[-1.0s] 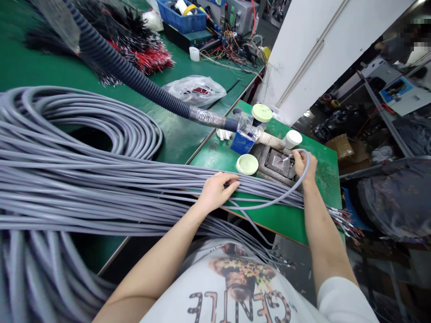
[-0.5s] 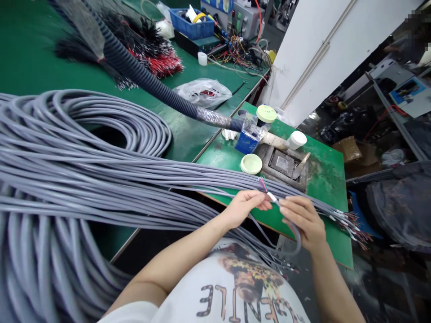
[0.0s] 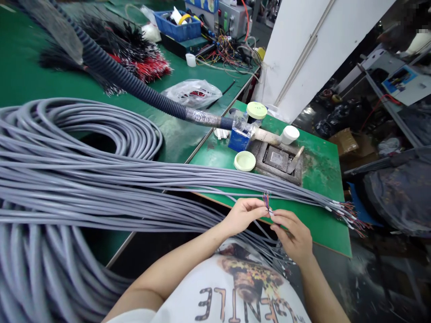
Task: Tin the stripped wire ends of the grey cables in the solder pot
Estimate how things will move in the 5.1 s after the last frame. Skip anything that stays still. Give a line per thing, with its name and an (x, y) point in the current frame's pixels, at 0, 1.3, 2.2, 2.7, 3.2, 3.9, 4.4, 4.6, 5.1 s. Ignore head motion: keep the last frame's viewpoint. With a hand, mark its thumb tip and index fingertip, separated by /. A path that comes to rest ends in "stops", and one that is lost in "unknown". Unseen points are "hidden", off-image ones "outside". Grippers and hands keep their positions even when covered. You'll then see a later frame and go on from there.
grey cable with stripped wire ends: (281, 235) (276, 239) (303, 256) hidden hidden hidden hidden hidden hidden
grey cable with stripped wire ends: hidden hidden hidden (306, 218) (320, 237) (287, 227) (297, 256) (285, 257) (282, 260)
left hand: (268, 211)/(270, 211) (265, 204)/(262, 208) (278, 211)/(279, 210) (287, 217)/(286, 218) (293, 232)/(296, 222) (280, 209)/(275, 208) (281, 216)/(276, 214) (268, 205)/(263, 203) (269, 203)/(265, 199)
right hand: (277, 228)/(271, 219) (274, 221)/(274, 218) (310, 250)/(307, 245) (286, 232)/(277, 222) (315, 242)/(306, 233) (282, 229)/(279, 237) (285, 227)/(269, 231) (272, 219)/(262, 218) (266, 218)/(257, 217)

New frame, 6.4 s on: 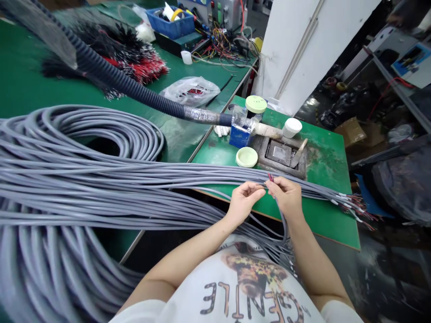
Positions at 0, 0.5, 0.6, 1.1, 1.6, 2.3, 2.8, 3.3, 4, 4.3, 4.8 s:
grey cable with stripped wire ends: (285, 228) (280, 203) (280, 201) (288, 194) (299, 197) (293, 195) (282, 199) (294, 194) (297, 194) (292, 197) (269, 210)
left hand: (264, 191)/(262, 191) (259, 196)/(259, 192) (258, 195)/(258, 191) (258, 197)/(258, 191) (257, 197)/(258, 192) (257, 196)/(258, 191) (257, 195)/(258, 190) (256, 195)/(257, 190) (257, 195)/(257, 190) (259, 190)/(259, 186) (252, 175)/(253, 173)
right hand: (267, 182)/(269, 190) (250, 154)/(254, 159) (250, 154)/(253, 158) (264, 148)/(269, 154) (286, 151)/(288, 155) (271, 148)/(276, 155) (249, 153)/(252, 156) (274, 147)/(278, 153) (287, 151)/(289, 155) (278, 156)/(283, 166) (263, 185)/(257, 183)

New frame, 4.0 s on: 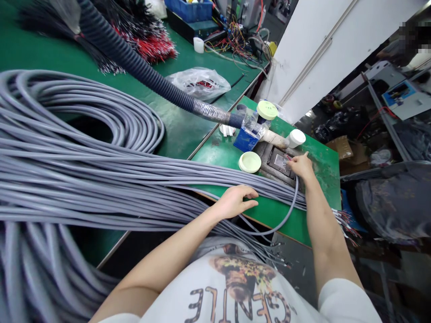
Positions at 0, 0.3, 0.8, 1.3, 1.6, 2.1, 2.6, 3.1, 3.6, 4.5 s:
grey cable with stripped wire ends: (293, 205) (293, 211) (275, 224) (272, 240) (269, 241) (263, 244) (266, 241) (264, 240) (295, 233) (287, 204)
left hand: (258, 204)/(258, 198) (261, 200)/(261, 195) (261, 186)/(261, 184) (274, 205)/(280, 204) (277, 224)/(278, 228) (272, 229)/(273, 234) (265, 217)/(268, 216) (262, 211)/(266, 212) (254, 195)/(257, 188) (242, 190)/(243, 189)
right hand: (288, 162)/(290, 165) (285, 168)/(288, 178) (270, 197)/(263, 194) (275, 213)/(272, 195) (281, 209)/(276, 207) (289, 200)/(285, 203) (277, 205)/(272, 206) (278, 209)/(274, 205) (281, 200)/(281, 189) (261, 149)/(259, 149)

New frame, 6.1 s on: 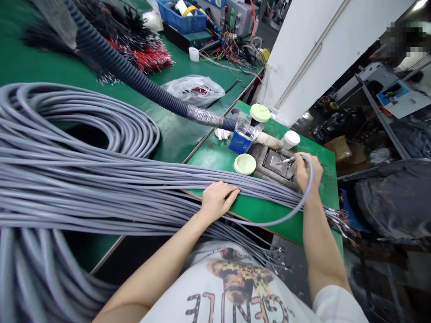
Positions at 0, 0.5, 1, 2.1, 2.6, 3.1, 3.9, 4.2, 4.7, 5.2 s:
grey cable with stripped wire ends: (301, 203) (278, 248) (275, 238) (272, 238) (277, 237) (278, 236) (276, 230) (275, 232) (292, 215) (288, 210)
left hand: (237, 192)/(238, 191) (266, 211)/(270, 209) (270, 222)/(271, 228) (263, 216)/(264, 214) (265, 212)/(262, 213) (265, 204)/(263, 204) (265, 194)/(264, 194) (267, 196)/(266, 197) (259, 198)/(261, 196) (258, 197)/(261, 196)
right hand: (298, 157)/(295, 156) (270, 232)/(269, 229) (271, 238)/(268, 240) (271, 238)/(266, 247) (264, 232)/(269, 216) (278, 198)/(274, 200) (267, 198)/(266, 193) (269, 197)/(266, 195) (284, 168)/(286, 174) (280, 164)/(282, 167)

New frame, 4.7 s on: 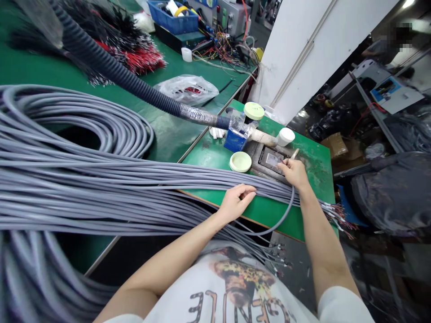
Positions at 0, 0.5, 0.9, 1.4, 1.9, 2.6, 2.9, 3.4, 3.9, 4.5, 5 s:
grey cable with stripped wire ends: (288, 210) (285, 206) (287, 205) (299, 222) hidden hidden hidden hidden hidden hidden hidden
grey cable with stripped wire ends: hidden hidden hidden hidden hidden (303, 236) (284, 243) (280, 236) (283, 246) (281, 234) (279, 232)
left hand: (255, 194)/(256, 193) (253, 193)/(256, 193) (253, 193)/(256, 193) (253, 194)/(255, 194) (262, 202)/(265, 200) (279, 235)/(280, 232) (277, 224)/(277, 220) (278, 217)/(273, 220) (273, 214)/(267, 213) (272, 211)/(268, 207) (272, 212)/(269, 209)
right hand: (279, 164)/(281, 170) (276, 161)/(278, 164) (277, 160)/(280, 165) (299, 182)/(300, 200) (325, 271)/(321, 290) (367, 238)/(354, 224) (289, 243)/(279, 236) (279, 239)/(270, 234) (279, 227)/(268, 228) (274, 225)/(266, 233) (274, 226)/(268, 237)

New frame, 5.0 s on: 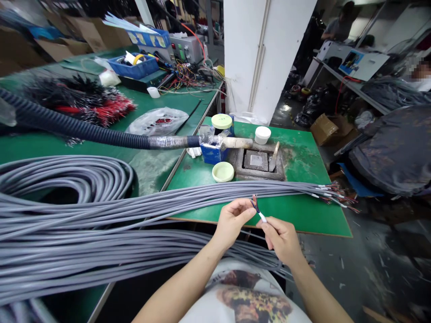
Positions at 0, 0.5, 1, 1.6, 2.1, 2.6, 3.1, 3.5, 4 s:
grey cable with stripped wire ends: (269, 228) (266, 226) (267, 226) (289, 249) (268, 248) (256, 237) (263, 209) (264, 205) (282, 200)
left hand: (255, 210)/(253, 208) (253, 214)/(255, 210) (252, 207)/(252, 207) (266, 216)/(269, 212) (253, 212)/(250, 212) (215, 193)/(216, 197) (226, 203)/(229, 204) stops
right hand: (263, 223)/(261, 236) (259, 222)/(254, 227) (260, 225)/(254, 227) (271, 210)/(266, 225) (258, 210)/(257, 221) (237, 192)/(244, 202) (225, 168)/(232, 173) (226, 168)/(230, 171) (255, 155)/(262, 161)

